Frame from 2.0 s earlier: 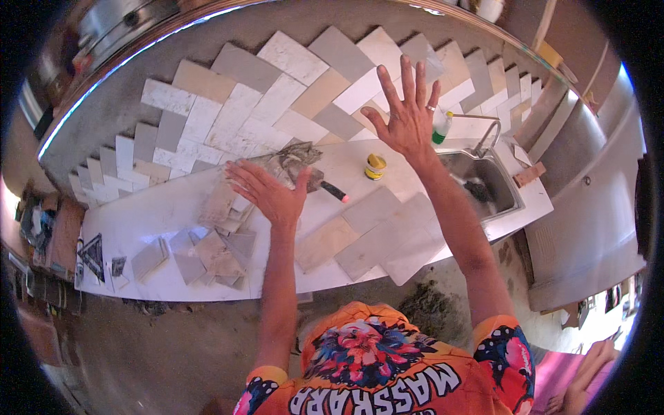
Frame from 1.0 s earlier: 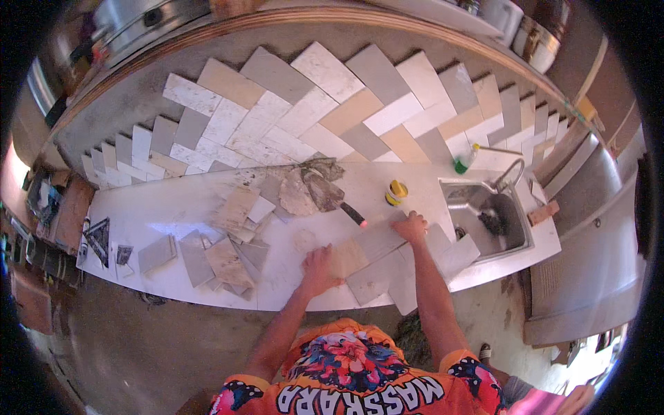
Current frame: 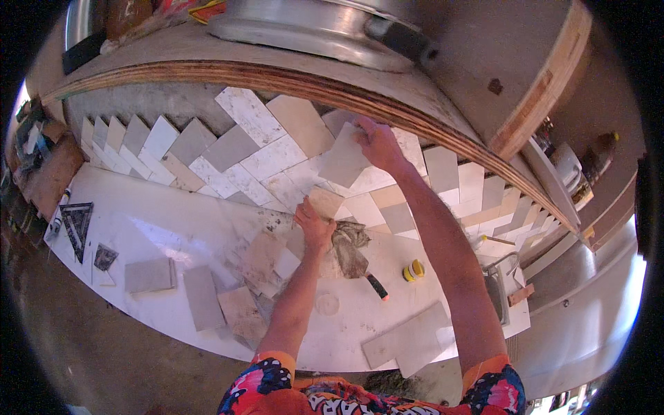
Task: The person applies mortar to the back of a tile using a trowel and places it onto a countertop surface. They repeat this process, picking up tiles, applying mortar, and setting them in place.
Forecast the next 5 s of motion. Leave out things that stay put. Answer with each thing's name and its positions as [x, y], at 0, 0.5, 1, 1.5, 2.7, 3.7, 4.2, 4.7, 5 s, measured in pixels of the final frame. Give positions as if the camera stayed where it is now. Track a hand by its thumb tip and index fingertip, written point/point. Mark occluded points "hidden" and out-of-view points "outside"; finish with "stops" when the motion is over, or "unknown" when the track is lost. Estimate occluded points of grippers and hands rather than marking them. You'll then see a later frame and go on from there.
beige tile: [324, 203] [319, 197] [315, 194] [319, 190] [325, 190] [316, 192] [359, 207] [328, 246] [284, 209]
grey tile: [345, 157] [329, 160] [323, 160] [324, 171] [334, 164] [455, 282] [489, 274] [448, 279] [396, 244]
left hand: [332, 222]/[305, 198] [328, 215]/[302, 194] [326, 210]/[300, 192] [337, 193]/[302, 182] [336, 190]/[305, 168] [324, 197]/[292, 177] [351, 214]/[342, 179] [309, 254]/[331, 220] [295, 231]/[315, 202]
right hand: [358, 138]/[356, 124] [338, 144]/[340, 134] [334, 142]/[338, 127] [335, 146]/[339, 134] [345, 161]/[344, 141] [447, 282]/[450, 277] [476, 290]/[478, 281] [437, 295]/[444, 284] [396, 249]/[405, 241]

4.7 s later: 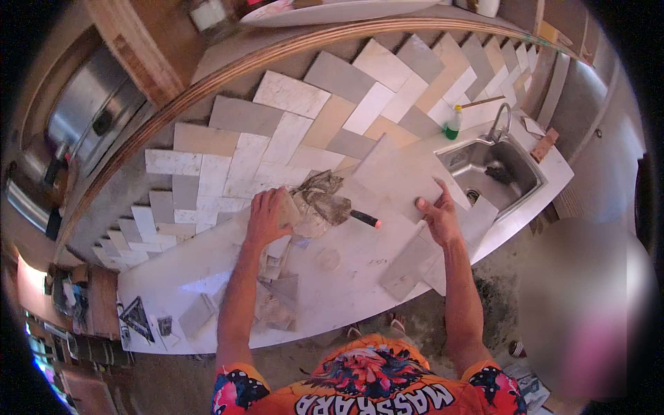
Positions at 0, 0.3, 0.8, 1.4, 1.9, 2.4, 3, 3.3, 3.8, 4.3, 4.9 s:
beige tile: [284, 211] [244, 202] [260, 179] [370, 267] [408, 266] [417, 262] [383, 260] [383, 260] [384, 262] [363, 254] [362, 258]
grey tile: [397, 178] [340, 172] [311, 163] [445, 226] [435, 225] [442, 220] stops
grey tile: [478, 219] [478, 219] [478, 219] [478, 219] [478, 219] [482, 223] [472, 231] [471, 239] [448, 254] [419, 253] [418, 252]
grey tile: [405, 271] [405, 271] [405, 271] [405, 271] [405, 271] [405, 271] [405, 271] [448, 272] [415, 278] [395, 282] [395, 280]
left hand: [289, 223]/[282, 186] [276, 210]/[271, 179] [272, 204]/[266, 176] [386, 269]/[373, 224] [418, 270]/[406, 235] [409, 286]/[397, 250] [443, 307]/[431, 273] [447, 301]/[434, 268] [410, 302]/[396, 268] [380, 303]/[360, 283] [293, 393]/[294, 397]
right hand: [419, 198]/[427, 181] [365, 173]/[368, 161] [325, 169]/[332, 156] [459, 203]/[457, 204] [441, 199]/[444, 196] [481, 210]/[490, 199] [466, 230]/[484, 218] [465, 237]/[486, 226] [442, 264]/[468, 245] [425, 271]/[443, 252] [424, 343]/[431, 342]

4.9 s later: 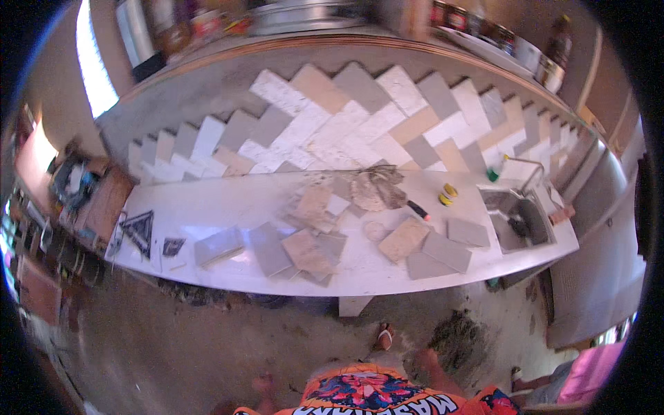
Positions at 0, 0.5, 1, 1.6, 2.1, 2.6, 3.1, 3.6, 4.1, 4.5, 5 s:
stained beige tile: [313, 202] [313, 202] [313, 202] [313, 202] [313, 202] [313, 202] [313, 202] [318, 203] [297, 200] [342, 231] [453, 327]
left hand: [269, 367]/[267, 372] [276, 367]/[271, 372] [295, 373]/[287, 374] [353, 325]/[348, 321] [391, 262]/[390, 252] [399, 265]/[399, 257] [336, 255]/[331, 249] [313, 213]/[296, 217] [287, 220]/[278, 215] [320, 250]/[315, 238] [430, 301]/[436, 295]
right hand: [414, 354]/[419, 355] [410, 364]/[416, 362] [408, 403]/[413, 403] [414, 399]/[418, 396] [409, 402]/[407, 404] [399, 409]/[399, 411] [420, 386]/[417, 387] [423, 385]/[416, 387] [419, 386]/[415, 389] [427, 357]/[425, 361] [457, 348]/[457, 343]

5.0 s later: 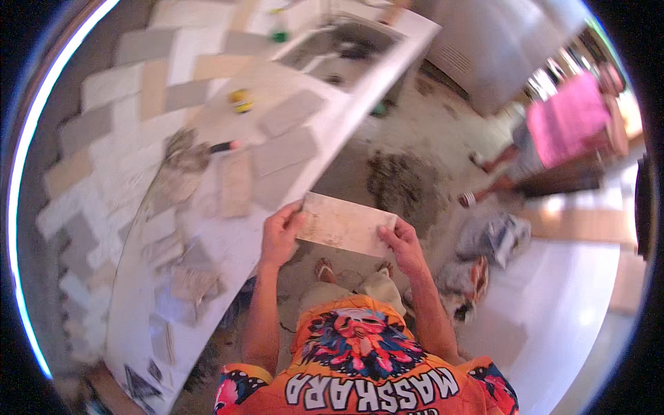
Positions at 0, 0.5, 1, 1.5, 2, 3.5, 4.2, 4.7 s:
stained beige tile: [347, 225] [453, 212] [484, 197] [439, 174] [306, 224] hidden [342, 146] [382, 207]
left hand: [301, 218]/[303, 204] [415, 191]/[441, 192] [448, 175]/[470, 181] [418, 157]/[439, 162] [314, 206]/[277, 198] [233, 177]/[214, 169] [317, 130]/[336, 135] [360, 208]/[375, 213]
right hand: [379, 231]/[375, 222] [444, 261]/[455, 244] [468, 279]/[473, 275] [435, 270]/[439, 266] [428, 193]/[429, 187] [415, 291]/[415, 295] [431, 269]/[431, 277] [379, 226]/[384, 233]

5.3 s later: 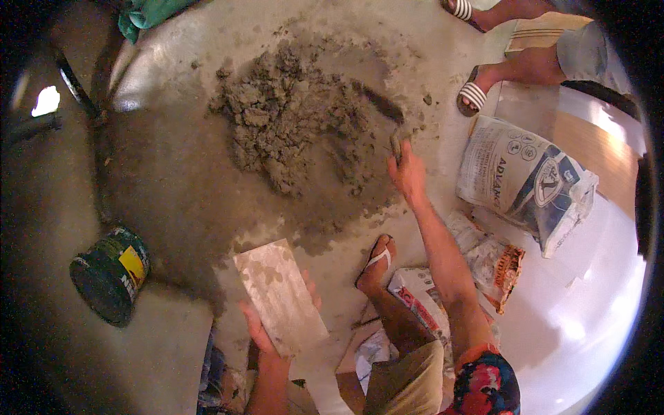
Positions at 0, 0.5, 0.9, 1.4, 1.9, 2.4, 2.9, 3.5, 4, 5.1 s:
stained beige tile: [280, 296] [282, 292] [285, 292] [279, 287] [280, 290] [262, 300] [278, 296] [275, 298] [274, 296] [283, 299]
mortar-covered pointed trowel: [384, 107] [380, 113] [392, 167] [329, 162] [340, 159] [337, 144] [352, 135] [354, 157] [337, 137] [345, 157]
left hand: [235, 302]/[280, 266] [235, 298]/[280, 262] [242, 296]/[283, 264] [229, 295]/[276, 257] [239, 297]/[276, 262] [214, 313]/[262, 269] [230, 307]/[275, 268] [232, 309]/[269, 266] [230, 306]/[269, 265] [242, 308]/[282, 268]
right hand: [387, 166]/[395, 154] [387, 171]/[394, 162] [393, 215]/[399, 208] [339, 192]/[343, 193] [355, 204]/[364, 192] [354, 150]/[362, 156] [358, 184]/[368, 176] [360, 199]/[369, 195] [364, 184]/[372, 170] [352, 196]/[360, 182]

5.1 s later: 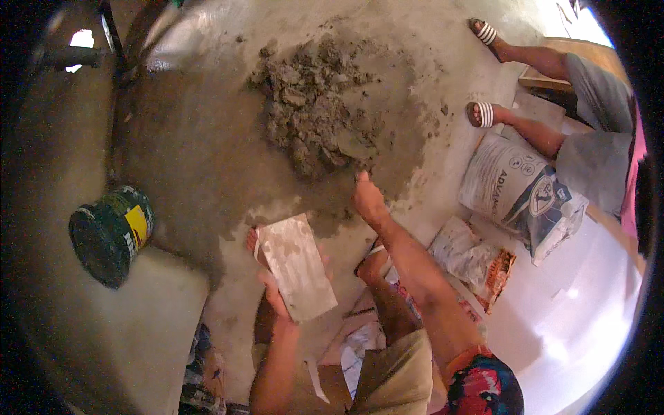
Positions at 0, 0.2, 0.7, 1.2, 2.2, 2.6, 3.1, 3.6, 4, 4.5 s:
mortar-covered pointed trowel: [355, 145] [372, 124] [346, 140] [347, 129] [336, 158] [370, 150] [362, 195] [339, 165] stops
right hand: [358, 182]/[366, 170] [377, 171]/[384, 156] [357, 182]/[363, 172] [362, 163]/[366, 156] [355, 188]/[359, 183] [368, 209]/[375, 202] [361, 236]/[366, 228] [349, 203]/[353, 202] [347, 202]/[354, 186] [344, 202]/[347, 201]

